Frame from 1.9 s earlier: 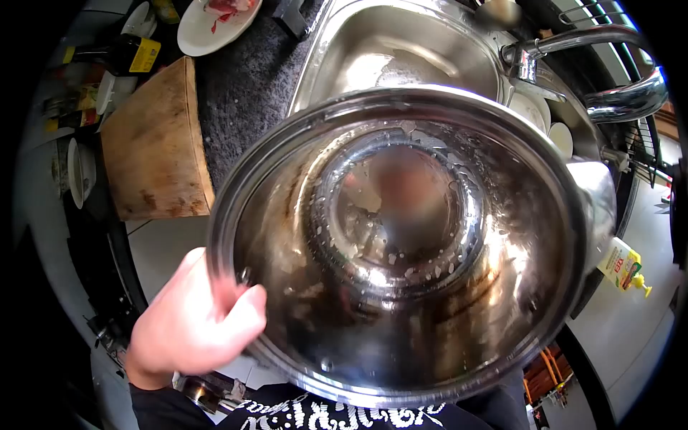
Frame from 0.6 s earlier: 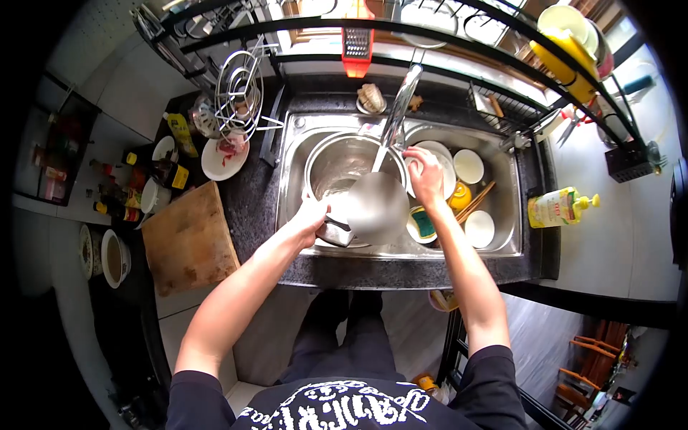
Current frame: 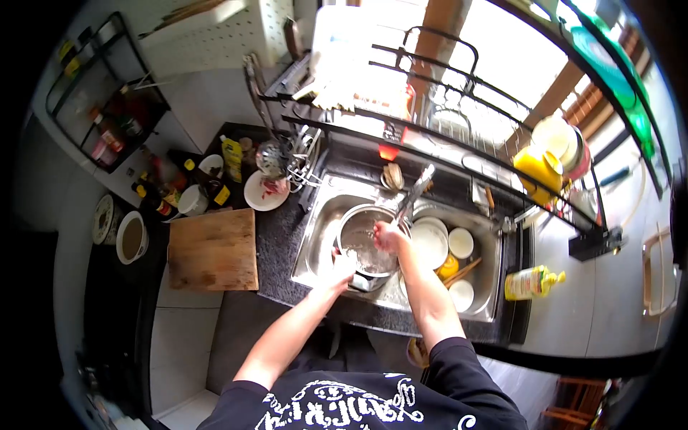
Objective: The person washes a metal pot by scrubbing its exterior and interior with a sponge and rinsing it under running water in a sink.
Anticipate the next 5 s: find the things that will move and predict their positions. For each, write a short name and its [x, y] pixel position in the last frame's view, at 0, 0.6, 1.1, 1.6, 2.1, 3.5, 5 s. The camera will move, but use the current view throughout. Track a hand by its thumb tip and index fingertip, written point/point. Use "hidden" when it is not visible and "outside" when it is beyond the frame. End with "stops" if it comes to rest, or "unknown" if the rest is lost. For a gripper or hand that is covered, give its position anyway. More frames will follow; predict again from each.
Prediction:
stainless steel pot: [369, 243] [379, 238] [371, 245] [377, 252] [379, 251] [389, 247] [353, 237]
left hand: [353, 254]/[339, 244] [364, 257]/[352, 247] [348, 262]/[338, 253] [347, 252]/[342, 227] [352, 240]/[349, 225] [395, 235]/[399, 240] [352, 247]/[341, 213]
right hand: [375, 224]/[375, 230] [365, 226]/[367, 228] [400, 231]/[404, 214] [394, 275]/[391, 275] [408, 255]/[404, 260] [417, 252]/[413, 260] [372, 252]/[372, 250]

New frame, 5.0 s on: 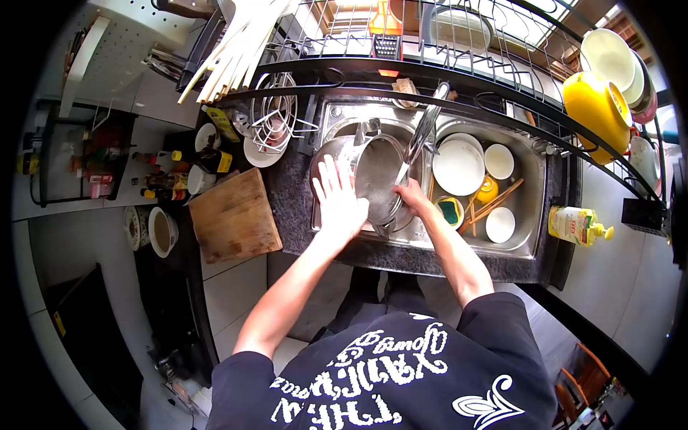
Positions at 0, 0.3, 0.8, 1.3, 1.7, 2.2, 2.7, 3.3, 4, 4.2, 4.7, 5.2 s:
stainless steel pot: [363, 181] [359, 178] [358, 180] [354, 183] [370, 188] [378, 183] [369, 182] [375, 186] [353, 174] [344, 161] [372, 178] [382, 189]
left hand: [360, 200]/[338, 164] [379, 201]/[362, 164] [406, 215]/[379, 181] [303, 178]/[320, 187] [317, 182]/[344, 197] [365, 202]/[348, 192] [359, 196]/[345, 192] [352, 197]/[334, 172] [380, 208]/[373, 171] [372, 212]/[368, 178] [360, 170]/[346, 155] [359, 186]/[358, 189]
right hand: [393, 189]/[393, 185] [388, 177]/[388, 178] [381, 169]/[379, 172] [378, 147]/[374, 147] [371, 149]/[367, 144] [357, 166]/[354, 163] [365, 183]/[363, 172] [400, 202]/[403, 197] [375, 190]/[382, 192] [370, 169]/[372, 159] [391, 158]/[391, 153] [392, 158]/[395, 155]

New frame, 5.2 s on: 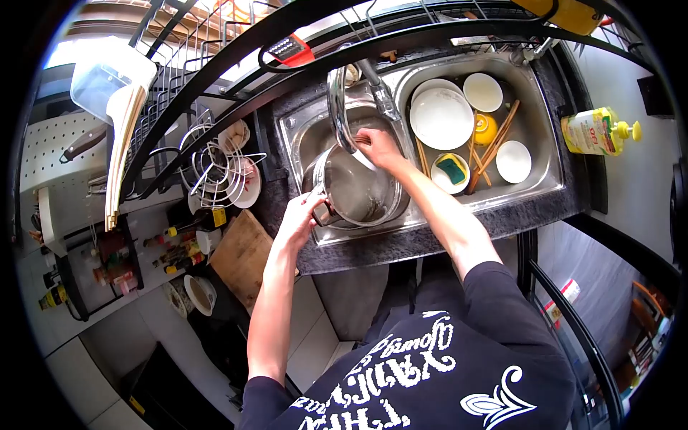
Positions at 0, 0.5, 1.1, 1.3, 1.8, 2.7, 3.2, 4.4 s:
stainless steel pot: [356, 184] [354, 180] [335, 193] [326, 194] [326, 189] [342, 186] [352, 195] [356, 200]
left hand: [324, 194]/[327, 196] [346, 210]/[342, 205] [392, 237]/[382, 211] [394, 241]/[379, 210] [345, 237]/[347, 217] [306, 229]/[325, 222] [310, 213]/[312, 209] [310, 205]/[321, 205]
right hand: [357, 145]/[360, 140] [378, 198]/[384, 198] [374, 190]/[371, 183] [362, 190]/[357, 187] [361, 195]/[356, 189] [355, 150]/[351, 137] [341, 155]/[340, 144] [400, 181]/[402, 174]

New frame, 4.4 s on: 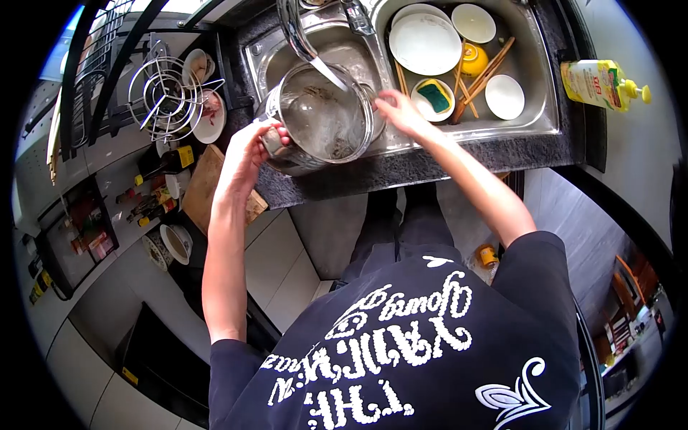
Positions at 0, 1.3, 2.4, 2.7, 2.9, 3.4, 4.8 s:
stainless steel pot: [319, 116] [265, 145] [264, 165] [265, 175] [274, 169] [275, 168] [246, 170]
left hand: [266, 124]/[278, 124] [282, 171]/[299, 155] [253, 208]/[247, 201] [269, 216]/[274, 218] [278, 211]/[285, 210] [283, 216]/[287, 216] [283, 152]/[223, 122]
right hand: [374, 100]/[377, 95] [295, 132]/[292, 136] [277, 111]/[270, 103] [267, 125]/[265, 118] [269, 121]/[271, 113] [374, 13]/[363, 32] [297, 151]/[294, 156]

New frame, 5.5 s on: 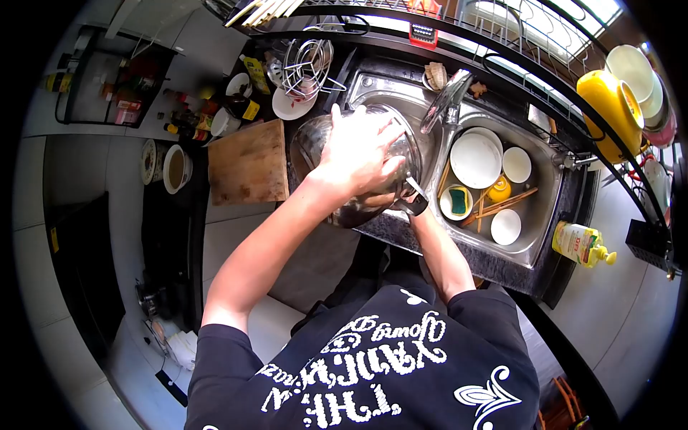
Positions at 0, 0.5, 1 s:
left hand: [400, 159]/[400, 125] [411, 173]/[420, 142] [370, 167]/[366, 135]
right hand: [373, 173]/[369, 172] [370, 183]/[366, 181] [376, 188]/[372, 185]

